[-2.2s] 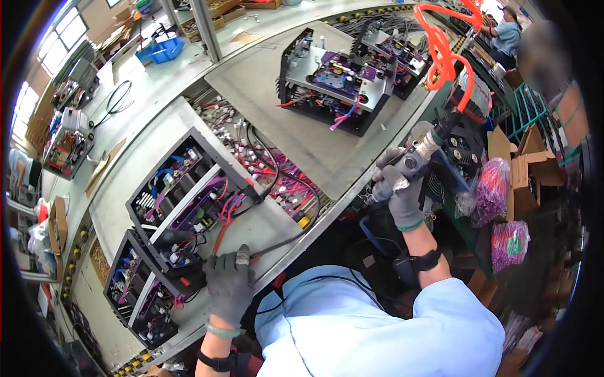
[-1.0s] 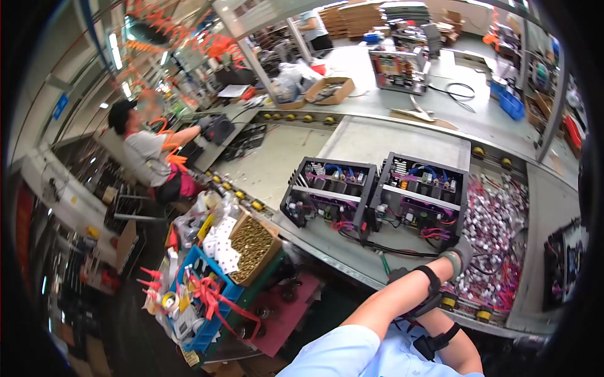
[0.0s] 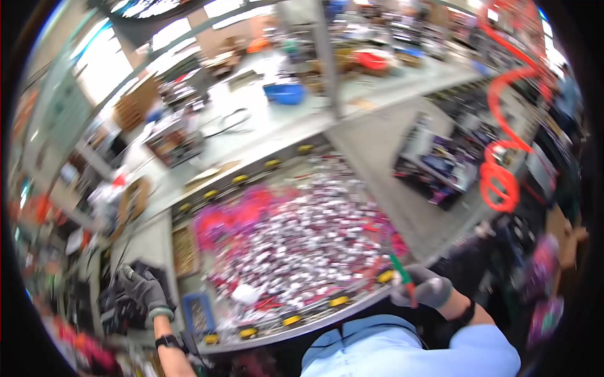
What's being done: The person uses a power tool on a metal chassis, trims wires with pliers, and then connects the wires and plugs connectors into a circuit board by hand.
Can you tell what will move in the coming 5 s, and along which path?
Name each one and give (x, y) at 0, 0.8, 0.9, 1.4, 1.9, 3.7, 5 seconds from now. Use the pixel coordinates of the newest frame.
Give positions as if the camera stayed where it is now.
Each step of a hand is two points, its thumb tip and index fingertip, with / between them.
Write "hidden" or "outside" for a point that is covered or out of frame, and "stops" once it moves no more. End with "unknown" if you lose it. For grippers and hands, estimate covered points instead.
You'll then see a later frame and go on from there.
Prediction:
red and green handled pliers: (401, 272) (462, 275) (460, 273) hidden hidden (268, 331) (337, 283)
open chassis with purple circuit board: (436, 162) (404, 179) (364, 201) (244, 260) (216, 286) stops
open chassis with purple circuit board: (475, 132) (489, 143) (461, 158) (345, 198) (325, 216) (358, 188) (358, 188)
gray conveyor pallet: (142, 269) (142, 278) (142, 279) (143, 285) stops
gray conveyor pallet: (415, 170) (409, 186) (381, 203) (297, 244) (300, 231) stops
left hand: (145, 272)/(131, 267) (354, 236)/(354, 237) (314, 254)/(311, 254) (204, 212)/(200, 227) (164, 307)/(183, 307) (267, 329)/(262, 316) (311, 265)/(327, 264)
right hand: (414, 301)/(404, 292) (428, 283)/(420, 276) (436, 268)/(431, 261) (356, 241)/(369, 222) (380, 218)/(379, 210) (274, 334)/(277, 338) (332, 270)/(327, 282)

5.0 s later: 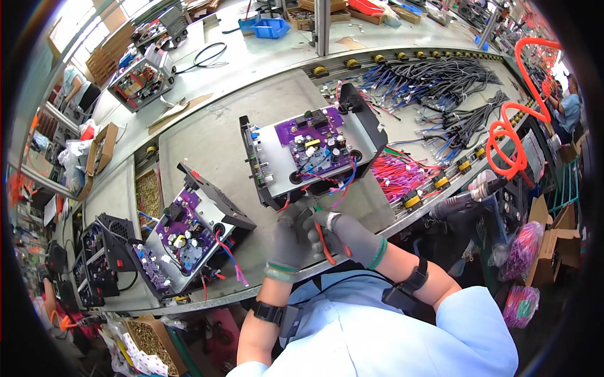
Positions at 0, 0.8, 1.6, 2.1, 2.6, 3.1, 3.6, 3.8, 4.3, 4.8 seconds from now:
red and green handled pliers: (323, 231) (311, 212) (338, 210) stops
open chassis with purple circuit board: (189, 238) (189, 238) (257, 202) stops
left hand: (290, 209)/(309, 208) (197, 299)/(189, 298) (257, 254)/(234, 243) (235, 268)/(210, 241) (226, 212)/(212, 195) (222, 210)/(213, 198) (222, 209)/(215, 198) (220, 210)/(213, 198) stops
right hand: (315, 215)/(309, 230) (316, 241)/(305, 228) (254, 140)/(251, 135) (260, 156)/(243, 155) (249, 146)/(238, 141) (245, 152)/(236, 154) (254, 151)/(240, 150) (259, 152)/(248, 154) (254, 161)/(248, 160) (260, 162)/(253, 162)

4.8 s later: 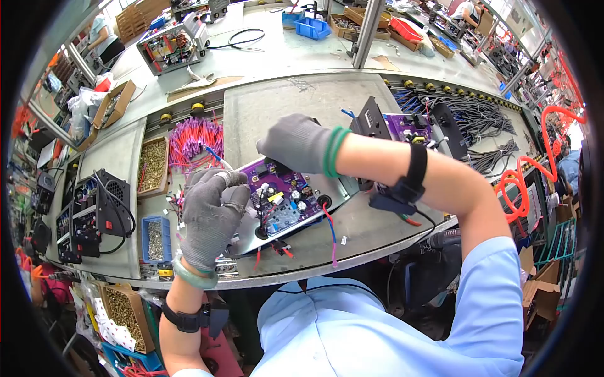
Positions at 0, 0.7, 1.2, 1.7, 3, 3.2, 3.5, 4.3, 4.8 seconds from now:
left hand: (242, 191)/(241, 178) (283, 274)/(288, 258) (296, 184)/(291, 172) (304, 182)/(301, 162) (311, 243)/(317, 216) (310, 254)/(317, 226) (301, 248)/(297, 232) (313, 175)/(293, 195) (273, 168)/(276, 184)
right hand: (291, 155)/(282, 154) (310, 187)/(314, 182) (307, 178)/(307, 172) (307, 187)/(302, 176) (301, 186)/(302, 182) (303, 186)/(302, 183) (311, 186)/(305, 183) (310, 199)/(310, 189) (311, 162)/(306, 164)

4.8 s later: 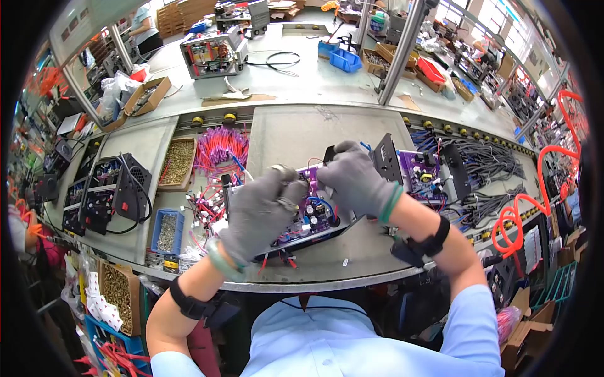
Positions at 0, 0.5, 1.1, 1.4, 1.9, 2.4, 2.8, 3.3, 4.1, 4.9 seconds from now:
left hand: (303, 182)/(301, 197) (263, 189)/(269, 183) (273, 192)/(276, 190) (287, 206)/(285, 200) (286, 209)/(287, 201) (287, 215)/(281, 209) (266, 186)/(271, 171) (258, 186)/(266, 169) (261, 182)/(267, 167) (256, 197)/(258, 180)
right hand: (333, 183)/(328, 184) (333, 194)/(333, 191) (329, 202)/(328, 194) (325, 197)/(325, 195) (324, 195)/(323, 193) (343, 187)/(338, 178) (266, 251)/(261, 235) (268, 242)/(269, 237) (268, 241)/(267, 238) (252, 203)/(244, 200)

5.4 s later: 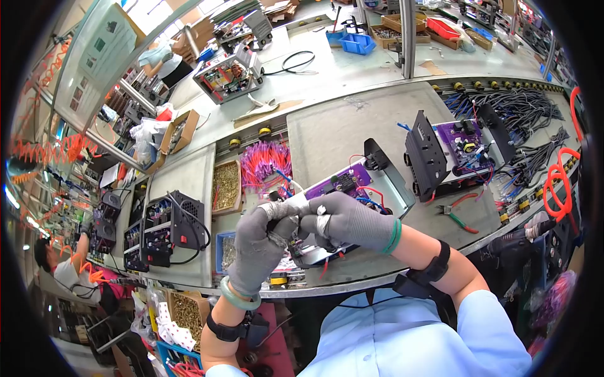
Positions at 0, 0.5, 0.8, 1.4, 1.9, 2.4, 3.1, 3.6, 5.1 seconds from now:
open chassis with purple circuit board: (338, 200) (335, 208) (333, 208) (337, 208) (337, 208) (334, 208) (348, 208) (351, 212) (346, 212)
left hand: (295, 220)/(293, 211) (292, 242)/(286, 213) (289, 244)/(287, 212) (295, 232)/(278, 207) (291, 205)/(287, 209) (296, 247)/(284, 214) (238, 224)/(240, 221) (266, 202)/(266, 201) (324, 207)/(324, 203)
right hand: (302, 225)/(295, 225) (298, 218)/(302, 217) (296, 218)/(299, 223) (300, 217)/(304, 216) (302, 216)/(299, 208) (310, 215)/(307, 213) (364, 141)/(362, 140) (380, 148)/(379, 150) (377, 185)/(373, 172)

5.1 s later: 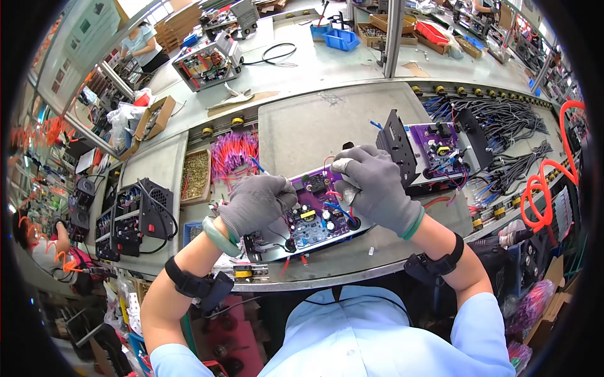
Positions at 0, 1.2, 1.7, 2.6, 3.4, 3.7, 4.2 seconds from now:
open chassis with purple circuit board: (310, 209) (310, 209) (310, 209) (310, 209) (301, 206) (299, 205) (296, 218)
thin wire with white connectors: (296, 196) (299, 196) (285, 203) (248, 197) (258, 201) (258, 201) (269, 213)
left hand: (287, 201)/(288, 197) (296, 204)/(296, 199) (296, 203)/(273, 203) (244, 207)/(243, 191) (255, 228)/(250, 226) (252, 226)/(251, 225) (226, 226)/(230, 210)
right hand: (341, 182)/(338, 169) (343, 179)/(341, 171) (343, 176)/(340, 171) (262, 209)/(253, 197) (272, 199)/(270, 198) (272, 199)/(269, 196) (277, 190)/(271, 182)

